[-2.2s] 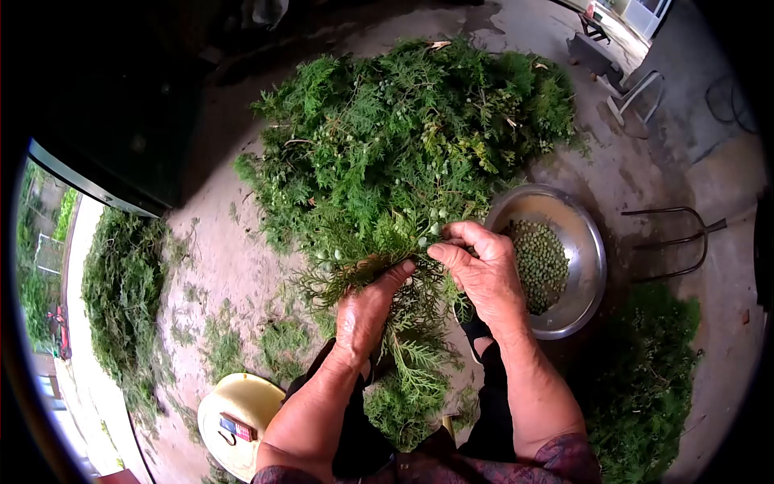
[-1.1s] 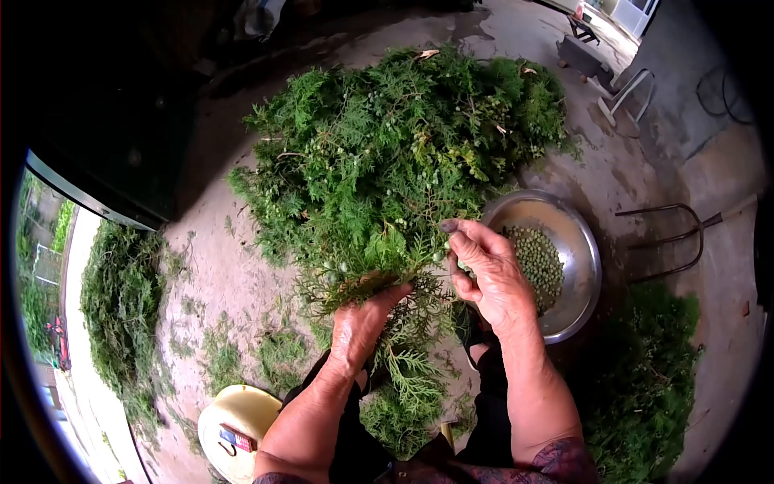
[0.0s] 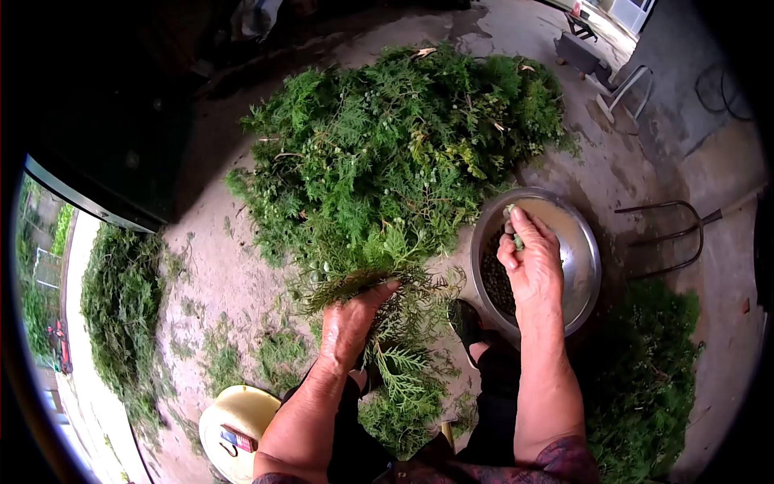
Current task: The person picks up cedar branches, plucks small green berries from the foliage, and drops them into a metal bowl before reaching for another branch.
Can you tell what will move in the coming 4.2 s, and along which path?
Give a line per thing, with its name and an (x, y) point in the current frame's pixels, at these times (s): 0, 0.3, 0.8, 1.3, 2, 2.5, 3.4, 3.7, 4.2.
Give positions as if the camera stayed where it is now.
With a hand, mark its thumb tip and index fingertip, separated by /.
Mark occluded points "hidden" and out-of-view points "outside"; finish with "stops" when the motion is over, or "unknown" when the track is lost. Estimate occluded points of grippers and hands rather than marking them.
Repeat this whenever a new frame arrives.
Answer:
flat cedar branch with berries: (377, 290) (380, 295) (401, 302) (397, 304) (405, 323) (405, 319) (372, 280) (361, 280) (366, 286)
left hand: (392, 286)/(385, 274) (380, 296)/(384, 276) (400, 314)/(407, 280) (395, 313)/(402, 281) (411, 329)/(429, 310) (399, 325)/(411, 297) (365, 301)/(364, 264) (323, 263)/(349, 258) (377, 279)/(373, 254)
right hand: (518, 209)/(514, 212) (585, 238)/(568, 231) (470, 267)/(461, 248) (469, 253)/(464, 244) (439, 285)/(426, 280) (464, 242)/(457, 250) (543, 232)/(542, 211) (437, 290)/(434, 269) (421, 273)/(419, 255)

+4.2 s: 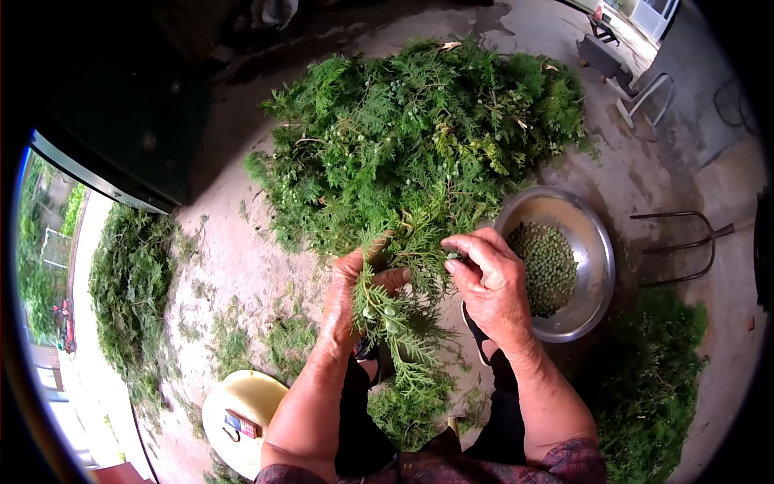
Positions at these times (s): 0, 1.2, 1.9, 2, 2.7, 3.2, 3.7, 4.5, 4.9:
flat cedar branch with berries: (393, 272) (409, 269) (390, 268) (391, 266) (403, 273) (392, 274) (390, 270) (398, 270) (405, 268)
handful of green berries: hidden hidden hidden hidden hidden (506, 223) hidden hidden (451, 261)
left hand: (406, 265)/(401, 240) (409, 256)/(402, 267) (389, 243)/(379, 261) (385, 242)/(377, 255) (412, 266)/(407, 264) (416, 259)/(401, 264) (376, 272)/(378, 259) (384, 272)/(380, 269) (392, 274)/(385, 272)
right hand: (451, 262)/(451, 243) (459, 250)/(458, 250) (468, 251)/(469, 237) (460, 254)/(462, 229) (469, 255)/(474, 242) (515, 215)/(509, 209) (463, 256)/(456, 253) (444, 279)/(433, 250) (451, 262)/(453, 247)

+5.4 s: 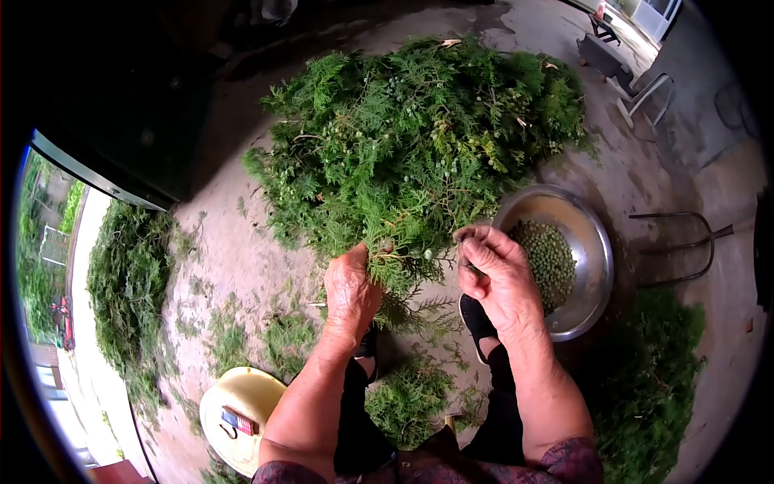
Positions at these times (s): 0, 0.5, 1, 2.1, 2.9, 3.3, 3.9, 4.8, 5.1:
flat cedar branch with berries: (393, 257) (402, 264) (394, 268) (382, 250) (415, 256) (424, 252) (423, 252) (374, 252) (352, 249)
handful of green berries: hidden hidden hidden (481, 282) (464, 264) (463, 260) (456, 263) (584, 263) hidden
left hand: (382, 253)/(373, 260) (400, 265)/(392, 260) (374, 261)/(375, 240) (363, 255)/(361, 253) (420, 270)/(405, 229) (447, 283)/(413, 220) (437, 265)/(400, 221) (343, 239)/(342, 241) (333, 239)/(330, 241)
right hand: (477, 237)/(464, 238) (438, 278)/(422, 273) (441, 271)/(436, 269) (484, 261)/(475, 262) (471, 244)/(462, 232) (490, 236)/(458, 233) (456, 260)/(452, 239) (594, 248)/(594, 245) (602, 252)/(601, 250)

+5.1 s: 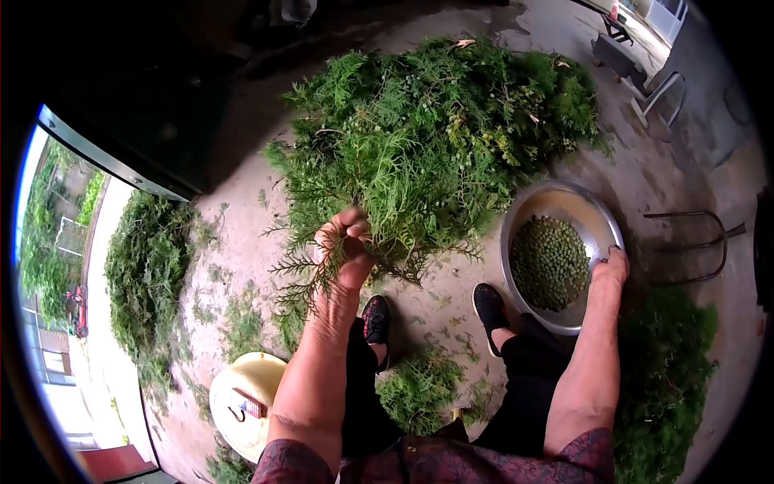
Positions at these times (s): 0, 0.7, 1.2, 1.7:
flat cedar branch with berries: (366, 224) (247, 357) hidden hidden
left hand: (348, 214)/(346, 216) (268, 363)/(269, 362) (74, 384)/(69, 382) (354, 344)/(360, 321)
right hand: (613, 243)/(611, 242) (488, 317)/(486, 306) (450, 339)/(446, 330) (441, 358)/(440, 352)

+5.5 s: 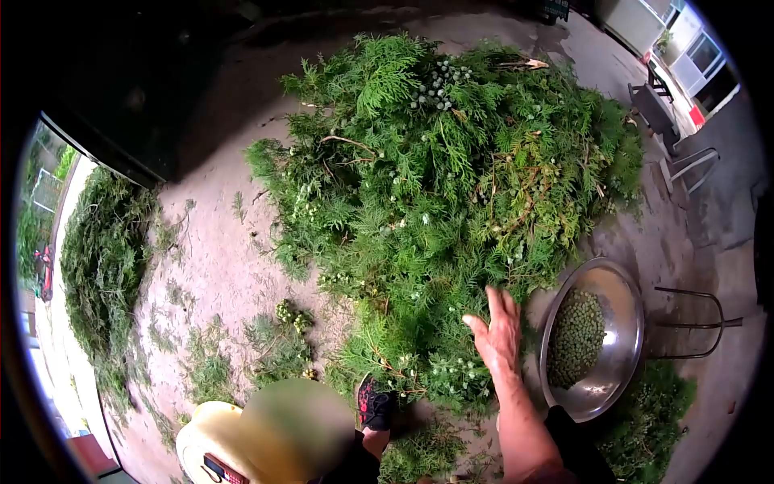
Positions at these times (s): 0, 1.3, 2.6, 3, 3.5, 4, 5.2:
cedar sprig with large green berries: hidden hidden (316, 180) (410, 240) (453, 402) (435, 339) hidden
cedar branch with pale berry cluster: (438, 87) (464, 317) (461, 365) stops
right hand: (463, 318)/(493, 285) (465, 349)/(473, 341) (366, 204)/(378, 190) (444, 264)/(456, 252) (518, 360)/(514, 352) (447, 293)/(434, 279) unknown

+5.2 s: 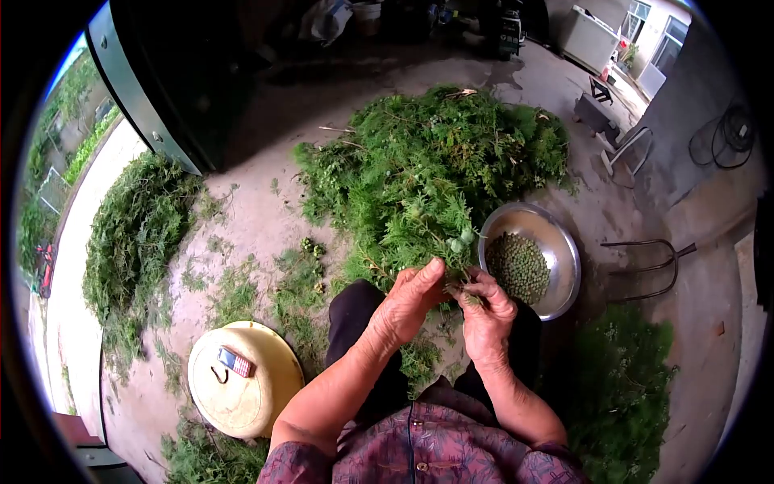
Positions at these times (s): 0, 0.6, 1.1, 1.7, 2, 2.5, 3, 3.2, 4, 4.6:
cedar sprig with large green berries: (435, 236) (404, 375) (411, 348) (439, 344) (442, 338) (431, 344) (438, 345) (435, 344) (431, 338) (430, 340)
handful of green berries: hidden hidden hidden hidden hidden (480, 335) (462, 350) (453, 357) (460, 345) (481, 342)
left hand: (437, 263)/(454, 268) (411, 357)/(407, 347) (405, 359)/(402, 347) (426, 364)/(425, 358) (433, 366)/(433, 356) (423, 373)/(424, 364) (426, 373)/(426, 368) (423, 368)/(424, 364) (414, 357)/(416, 357) (407, 352)/(415, 357)
right hand: (461, 297)/(466, 289) (465, 371)/(461, 355) (453, 356)/(459, 346) (444, 365)/(445, 350) (454, 357)/(454, 346) (488, 331)/(476, 332) (432, 367)/(438, 356) (458, 350)/(451, 343) (471, 337)/(456, 334) (490, 333)/(482, 329)

